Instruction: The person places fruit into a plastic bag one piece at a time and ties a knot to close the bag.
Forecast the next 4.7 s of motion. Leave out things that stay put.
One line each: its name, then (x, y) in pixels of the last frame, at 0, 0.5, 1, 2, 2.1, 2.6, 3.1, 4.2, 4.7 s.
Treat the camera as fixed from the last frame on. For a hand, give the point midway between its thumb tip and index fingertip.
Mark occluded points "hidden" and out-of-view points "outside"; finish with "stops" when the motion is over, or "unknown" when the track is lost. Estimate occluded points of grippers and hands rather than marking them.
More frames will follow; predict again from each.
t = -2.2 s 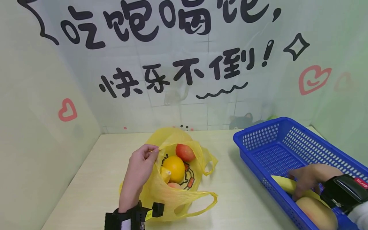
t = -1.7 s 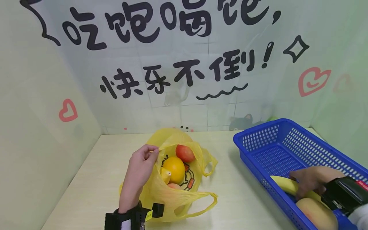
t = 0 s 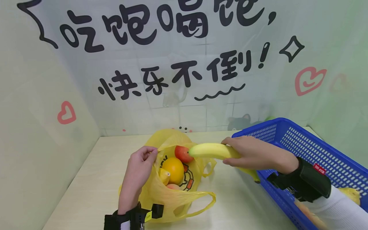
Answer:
yellow banana: (227, 154) (204, 155) (185, 158) (169, 161) (167, 161) (161, 161) (159, 164) (164, 169) (164, 169)
right hand: (218, 154) (199, 156) (180, 157) (162, 161) (161, 161) (159, 160) (157, 162) (168, 164) (217, 149)

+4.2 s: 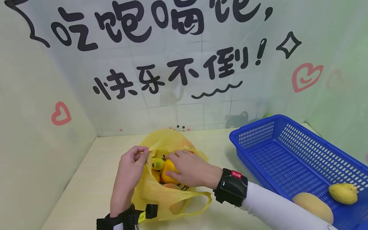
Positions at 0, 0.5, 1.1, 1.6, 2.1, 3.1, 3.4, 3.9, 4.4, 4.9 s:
large pale peach: (313, 208) (313, 208) (313, 208) (313, 208) (312, 210) (312, 207) (302, 190) (265, 159) (225, 154) (202, 163)
right hand: (166, 164) (215, 147) (265, 153) (280, 186) (286, 200) (285, 197) (280, 185) (248, 156) (213, 153) (190, 161)

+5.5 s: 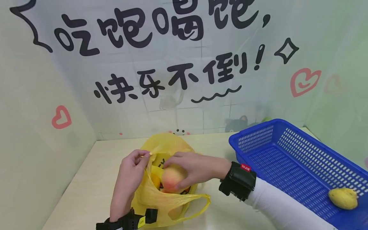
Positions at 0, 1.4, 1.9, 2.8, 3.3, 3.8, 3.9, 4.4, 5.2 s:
large pale peach: (175, 178) (160, 174) (159, 175) (158, 178) (156, 179) (155, 179) (154, 179) (158, 178) (158, 178)
right hand: (166, 176) (152, 172) (151, 173) (151, 176) (150, 177) (150, 177) (151, 178) (173, 169) (262, 145)

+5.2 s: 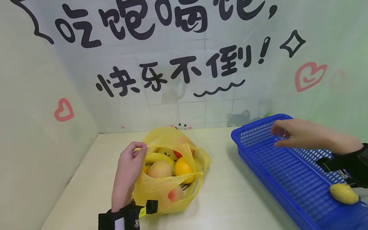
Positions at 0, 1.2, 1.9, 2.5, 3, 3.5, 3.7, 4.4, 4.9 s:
small yellow pear: (344, 194) (344, 194) (345, 196) (345, 197) (332, 191) (313, 175) (307, 172) (264, 141) (233, 140)

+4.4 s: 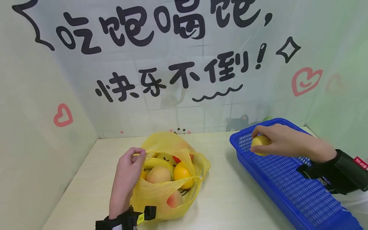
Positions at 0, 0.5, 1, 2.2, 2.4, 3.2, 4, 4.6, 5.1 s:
small yellow pear: (262, 145) (231, 144) (209, 151) (175, 166) (173, 167) (171, 160) stops
right hand: (246, 145) (219, 144) (199, 151) (168, 164) (167, 164) (166, 159) (165, 159) (164, 157) (171, 156)

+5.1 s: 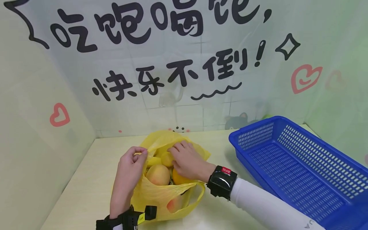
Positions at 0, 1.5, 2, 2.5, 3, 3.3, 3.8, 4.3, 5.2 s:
yellow plastic bag: (165, 177) (164, 177) (165, 177) (164, 176) (157, 176) (157, 176) (160, 174) (168, 173) (200, 188)
right hand: (169, 155) (193, 170) (200, 160) (202, 135) (203, 136) (206, 139) (211, 143) (224, 142) (272, 119)

